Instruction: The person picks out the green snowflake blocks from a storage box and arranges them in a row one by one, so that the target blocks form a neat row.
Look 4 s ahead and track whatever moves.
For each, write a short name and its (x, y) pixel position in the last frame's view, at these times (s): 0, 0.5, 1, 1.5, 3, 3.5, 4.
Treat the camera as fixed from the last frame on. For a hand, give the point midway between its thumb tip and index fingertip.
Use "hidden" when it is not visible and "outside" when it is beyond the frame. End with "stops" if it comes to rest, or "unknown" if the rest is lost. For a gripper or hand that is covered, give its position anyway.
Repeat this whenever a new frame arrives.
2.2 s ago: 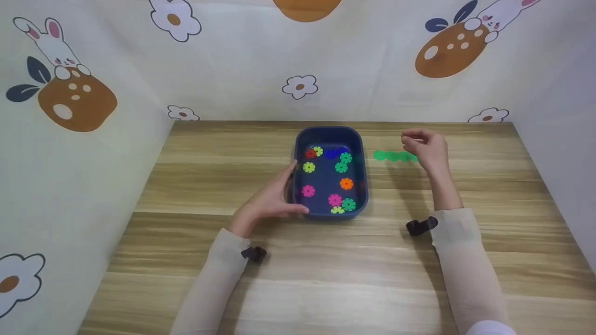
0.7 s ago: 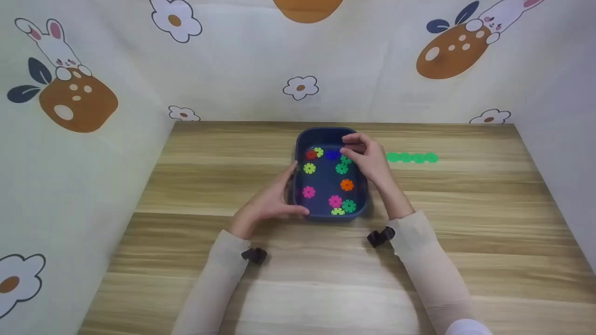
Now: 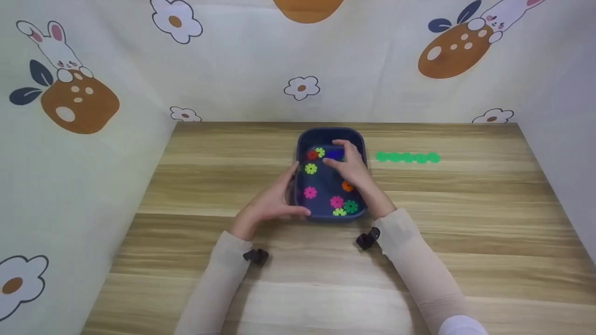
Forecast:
green snowflake block: (340, 164) (336, 166) (329, 179) (325, 169) (348, 143) (374, 135) (413, 131)
right hand: (326, 152) (323, 170) (320, 184) (317, 169) (349, 142) (375, 134) (415, 130)

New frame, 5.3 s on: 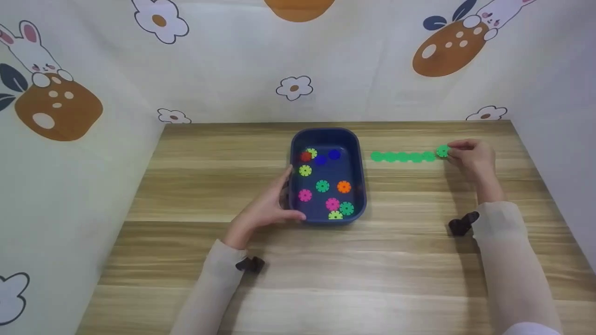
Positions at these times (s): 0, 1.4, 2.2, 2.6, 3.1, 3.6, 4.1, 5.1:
right hand: (443, 152) (440, 150) (423, 141) (403, 139) (376, 141) (348, 148) (322, 161) (314, 193)

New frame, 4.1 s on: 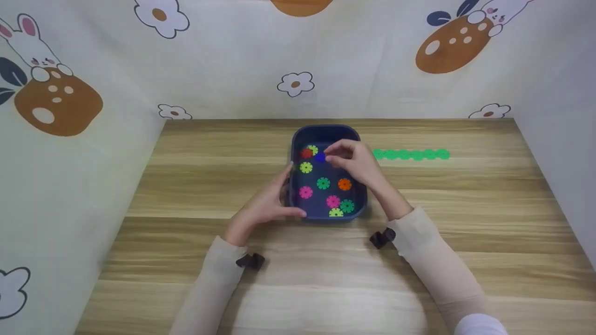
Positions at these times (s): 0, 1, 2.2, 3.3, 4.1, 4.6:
green snowflake block: (323, 183) (317, 187) (315, 185) (332, 159) (392, 133) (434, 131)
right hand: (322, 158) (314, 190) (313, 183) (332, 156) (393, 132) (435, 131)

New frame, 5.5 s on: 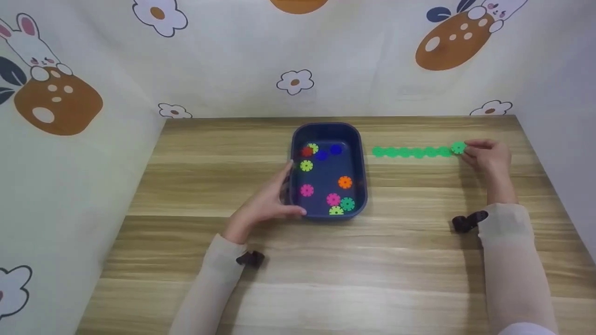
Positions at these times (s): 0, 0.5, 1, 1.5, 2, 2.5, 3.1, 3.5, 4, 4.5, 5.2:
green snowflake block: (347, 204) (347, 204) (347, 204) (347, 204) (347, 204) (347, 204) (347, 204) (343, 210) (324, 208) (324, 188) (405, 139)
right hand: (459, 148) (460, 151) (456, 145) (432, 137) (388, 141) (335, 171) (323, 205) (331, 215) (323, 214) (319, 191) (404, 139)

